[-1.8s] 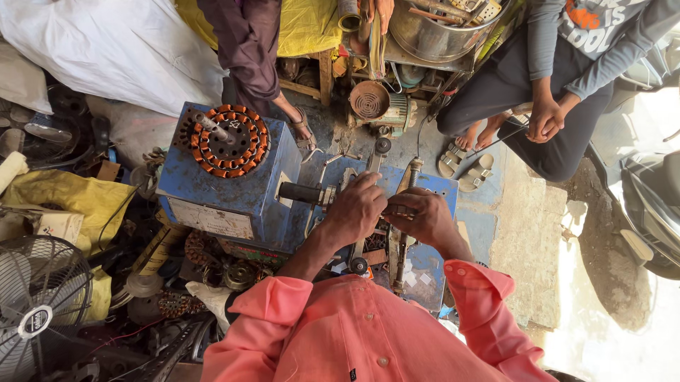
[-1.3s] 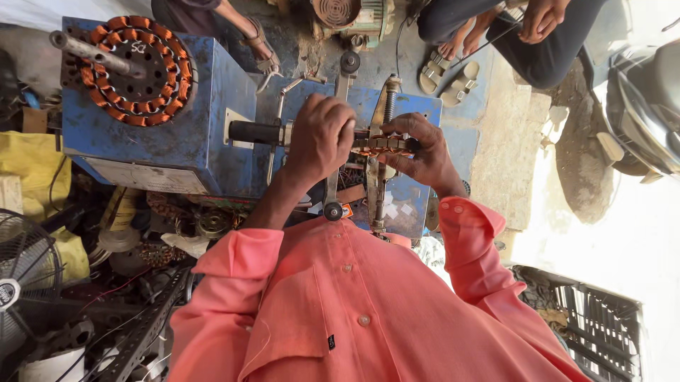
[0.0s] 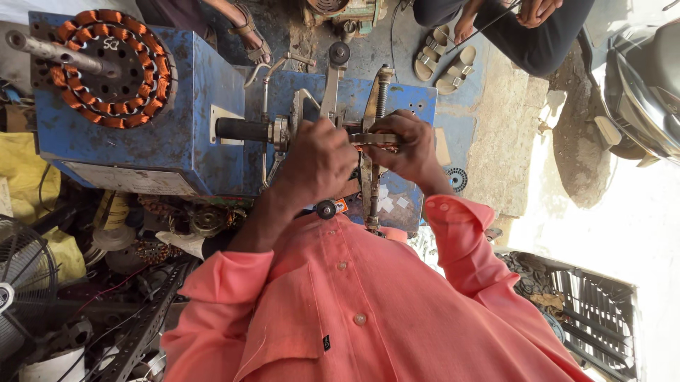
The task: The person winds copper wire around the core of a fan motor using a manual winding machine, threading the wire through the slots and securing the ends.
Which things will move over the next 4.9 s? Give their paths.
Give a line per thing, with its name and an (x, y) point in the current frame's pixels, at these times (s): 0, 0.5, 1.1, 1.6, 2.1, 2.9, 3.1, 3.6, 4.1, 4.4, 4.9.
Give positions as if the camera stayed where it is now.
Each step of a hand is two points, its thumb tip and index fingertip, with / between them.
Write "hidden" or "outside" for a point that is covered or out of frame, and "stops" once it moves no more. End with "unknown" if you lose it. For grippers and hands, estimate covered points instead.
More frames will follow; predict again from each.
copper-wound stator on threaded shaft: (376, 139) (379, 142) (377, 136) (369, 134) (371, 131) (361, 129) (362, 130) (368, 122) (364, 128) (364, 127) (363, 133)
left hand: (352, 167)/(345, 163) (353, 124)/(346, 123) (372, 89)/(365, 83) (305, 141)/(309, 130) (308, 136)/(315, 128) (308, 137)/(314, 123) (312, 133)/(317, 118) (293, 196)/(289, 173) (309, 171)/(309, 172) (310, 196)/(311, 180) (264, 147)/(233, 109)
right hand: (368, 149)/(376, 132) (367, 151)/(379, 131) (420, 136)/(398, 126) (404, 135)/(386, 126) (408, 130)/(389, 122) (395, 126)/(366, 128) (393, 127)/(367, 129) (349, 155)/(407, 119) (351, 163)/(402, 120) (353, 166)/(403, 123) (350, 170)/(402, 128)

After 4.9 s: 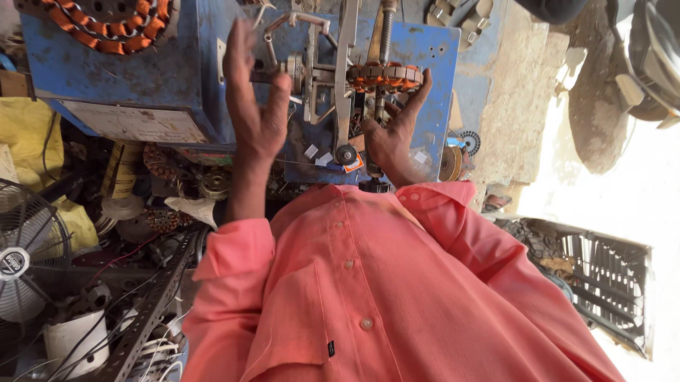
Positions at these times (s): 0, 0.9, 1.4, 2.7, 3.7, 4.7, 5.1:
left hand: (280, 85)/(243, 41) (270, 166)/(263, 159) (190, 167)/(189, 162) (13, 13)/(45, 24) (19, 30)/(43, 36) (8, 29)/(27, 33) (12, 31)/(27, 33)

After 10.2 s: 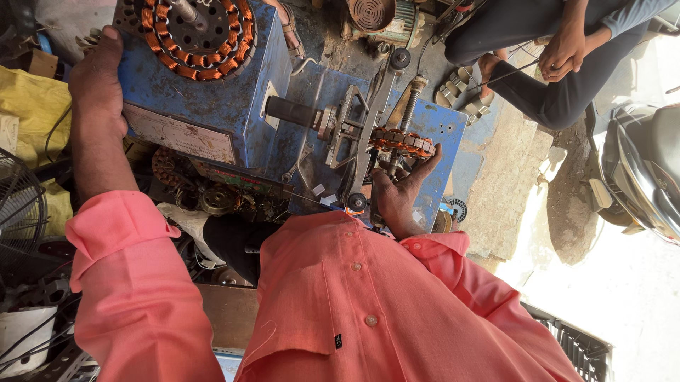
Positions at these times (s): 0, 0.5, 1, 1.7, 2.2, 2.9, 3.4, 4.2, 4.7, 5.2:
left hand: (109, 33)/(118, 40) (108, 32)/(120, 42) (110, 32)/(117, 41) (122, 46)/(128, 52) (114, 41)/(116, 44) (120, 44)/(135, 58) (121, 43)/(135, 57) (121, 43)/(133, 58) (120, 45)/(134, 55) (114, 36)/(127, 50)

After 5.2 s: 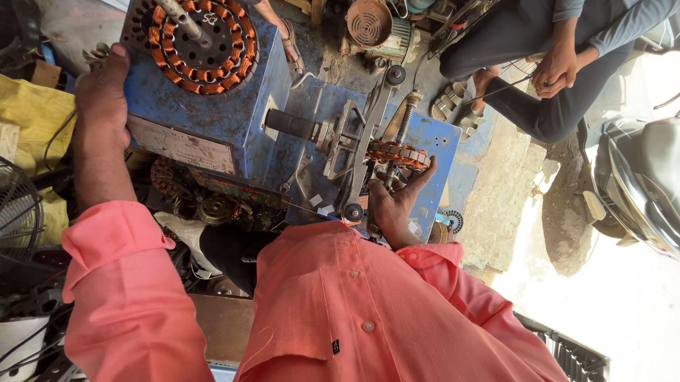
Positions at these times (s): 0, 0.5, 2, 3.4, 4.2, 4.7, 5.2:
copper-wound stator on threaded shaft: (398, 156) (400, 155) (411, 150) (407, 153) (411, 163) stops
left hand: (117, 48)/(129, 61) (121, 52)/(129, 61) (143, 59)/(151, 69) (377, 162)/(374, 157) (388, 147)/(381, 149) (388, 149)/(385, 144) (382, 161)/(377, 159)
right hand: (376, 184)/(434, 157) (377, 184)/(435, 158) (393, 177)/(442, 149) (389, 157)/(390, 150) (406, 170)/(409, 149) (410, 165)/(407, 148) (412, 173)/(405, 152)

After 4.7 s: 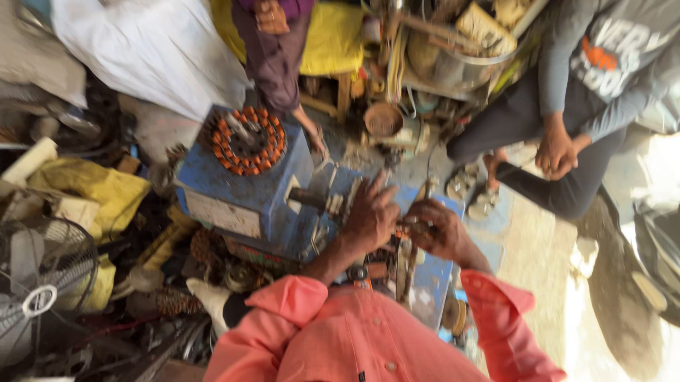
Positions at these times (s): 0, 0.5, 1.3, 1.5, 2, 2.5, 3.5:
left hand: (393, 220)/(390, 216) (387, 230)/(382, 229) (392, 238)/(386, 241) (395, 224)/(391, 223) (405, 227)/(396, 226) (400, 267)/(398, 267) (360, 221)/(371, 214)
right hand: (412, 234)/(407, 218) (414, 241)/(406, 222) (412, 241)/(402, 224) (414, 242)/(407, 223) (418, 242)/(417, 225) (436, 241)/(444, 208) (445, 238)/(430, 228)

